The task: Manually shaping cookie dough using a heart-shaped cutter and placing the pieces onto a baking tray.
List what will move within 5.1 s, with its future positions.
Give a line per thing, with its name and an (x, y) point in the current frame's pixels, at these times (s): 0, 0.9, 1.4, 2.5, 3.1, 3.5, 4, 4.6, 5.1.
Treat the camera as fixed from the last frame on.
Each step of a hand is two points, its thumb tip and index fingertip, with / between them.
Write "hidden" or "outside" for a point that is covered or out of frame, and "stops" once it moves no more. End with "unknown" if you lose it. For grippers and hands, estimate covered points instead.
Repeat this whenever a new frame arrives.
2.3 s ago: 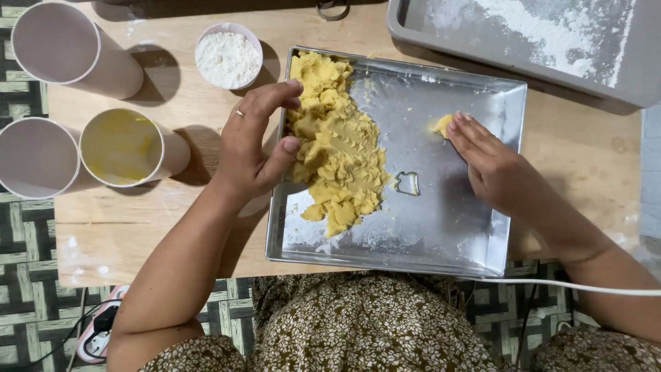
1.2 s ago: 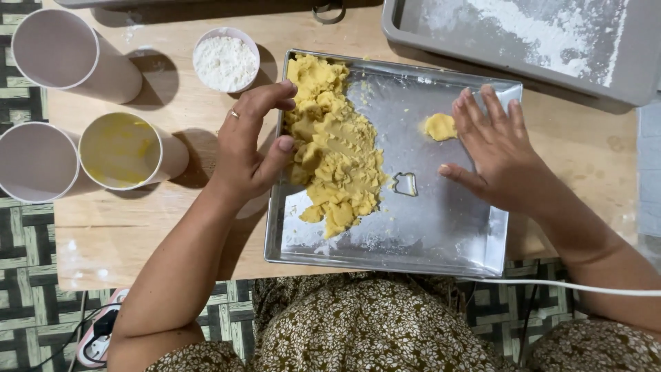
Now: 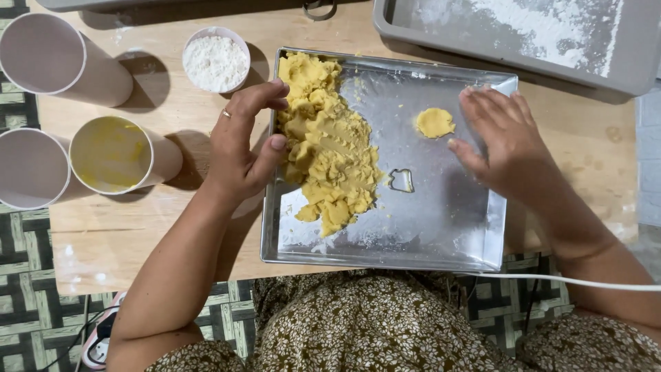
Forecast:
right hand: (458, 145)/(463, 102) (462, 145)/(452, 107) (474, 134)/(479, 90) (415, 162)/(430, 102) (413, 168)/(419, 110) (413, 165)/(420, 110) (417, 159)/(436, 101) (419, 162)/(450, 102) (413, 172)/(430, 110)

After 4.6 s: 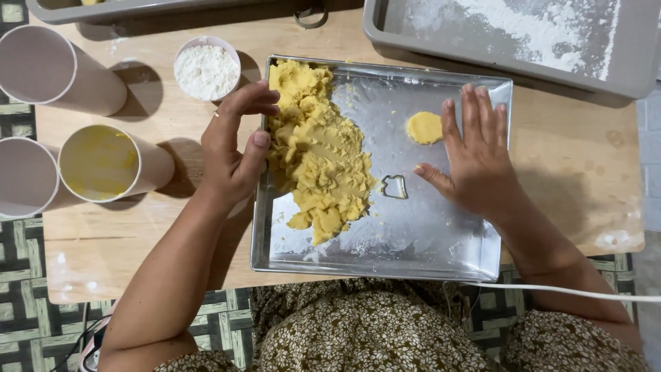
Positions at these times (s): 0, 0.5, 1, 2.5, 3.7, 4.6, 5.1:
small metal cookie cutter: (393, 187) (393, 187) (393, 187) (393, 187) (431, 128) stops
right hand: (413, 167)/(445, 105) (407, 176)/(424, 114) (411, 170)/(433, 110) (415, 166)/(437, 110) (440, 142)/(421, 106) (428, 137)/(431, 112) (427, 136)/(429, 120)

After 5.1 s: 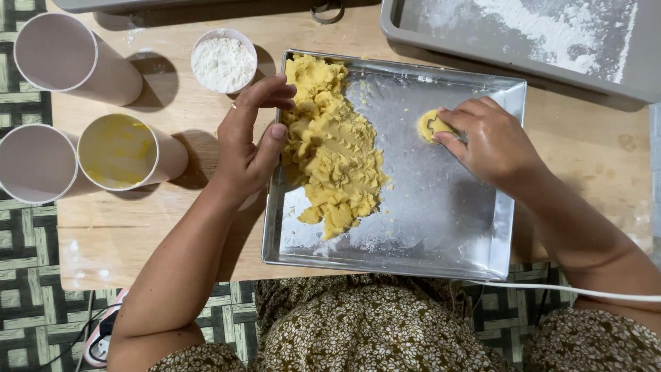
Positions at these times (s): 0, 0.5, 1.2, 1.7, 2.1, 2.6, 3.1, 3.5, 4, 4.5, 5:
left hand: (278, 125)/(283, 79) (278, 120)/(283, 80) (280, 124)/(284, 81) (277, 122)/(282, 82) (277, 125)/(282, 79) (278, 123)/(284, 78) (278, 123)/(283, 77) (281, 120)/(285, 81) (281, 118)/(283, 78) (286, 109)/(278, 65) (286, 110)/(281, 68)
right hand: (439, 134)/(441, 119) (462, 129)/(461, 125) (456, 130)/(457, 128) (438, 134)/(436, 113) (456, 135)/(452, 105) (434, 146)/(450, 94) (448, 144)/(450, 95) (472, 134)/(460, 104) (461, 131)/(449, 107) (459, 122)/(447, 108) (452, 110)/(432, 98)

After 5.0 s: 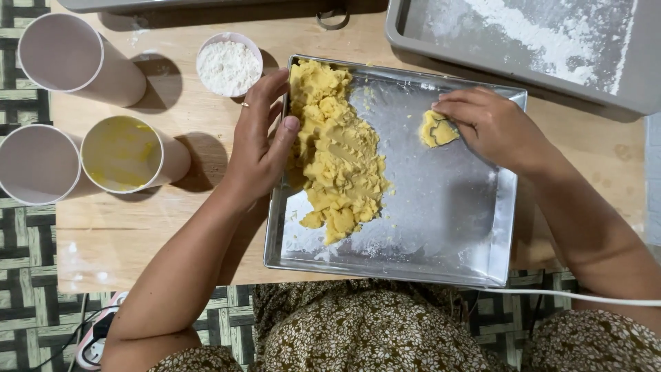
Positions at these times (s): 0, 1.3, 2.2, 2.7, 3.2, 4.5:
right hand: (453, 118)/(434, 107) (449, 140)/(409, 117) (454, 155)/(405, 126) (474, 154)/(443, 134) (464, 175)/(458, 155) (438, 152)/(433, 119)

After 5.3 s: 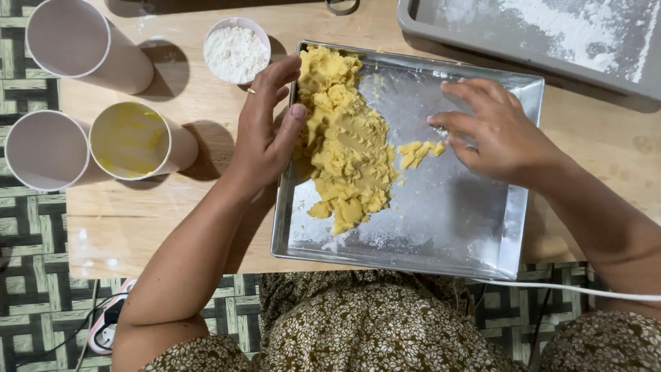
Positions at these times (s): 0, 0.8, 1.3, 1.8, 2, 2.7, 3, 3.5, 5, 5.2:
small metal cookie cutter: hidden hidden (454, 124) (454, 124) (454, 124) (451, 124) (451, 124) (450, 131) hidden (419, 163)
small piece of yellow cookie dough: hidden hidden (454, 123) (454, 123) (454, 123) (452, 124) (452, 124) (450, 131) hidden (422, 162)
yellow dough scraps: (417, 153) (418, 155) (404, 154) (397, 137) hidden hidden hidden hidden hidden hidden
left hand: (300, 105)/(296, 61) (298, 102)/(293, 59) (298, 102)/(294, 59) (299, 105)/(294, 62) (299, 105)/(293, 61) (298, 102)/(294, 60) (300, 100)/(298, 60) (290, 126)/(307, 63) (419, 172)/(432, 144) (425, 182)/(432, 139)
right hand: (452, 140)/(432, 120) (443, 151)/(425, 137) (428, 157)/(406, 141) (402, 149)/(391, 127) (380, 151)/(345, 127) (427, 141)/(397, 133) (449, 140)/(443, 109) (445, 142)/(441, 117) (417, 165)/(411, 122) (430, 156)/(412, 123)

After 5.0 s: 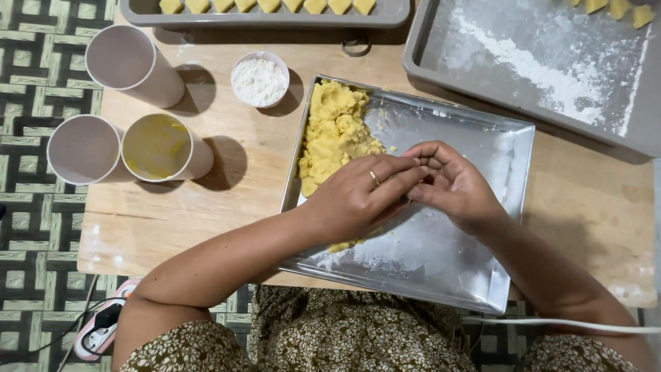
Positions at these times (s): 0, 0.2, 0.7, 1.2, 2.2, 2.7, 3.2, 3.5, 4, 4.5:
small piece of yellow cookie dough: hidden (415, 188) hidden hidden hidden hidden (399, 173) (410, 164) (437, 145) outside
left hand: (411, 197)/(423, 173) (415, 206)/(423, 168) (416, 204)/(427, 171) (412, 200)/(428, 179) (412, 196)/(434, 186) (421, 200)/(432, 189) (423, 203)/(432, 190) (419, 201)/(427, 195) (410, 205)/(422, 199) (424, 211)/(427, 204)
right hand: (411, 192)/(408, 153) (423, 184)/(409, 153) (414, 192)/(408, 173) (414, 190)/(404, 179) (412, 194)/(402, 172) (408, 196)/(398, 170) (412, 200)/(401, 160) (434, 171)/(403, 147) (440, 150)/(430, 129) outside

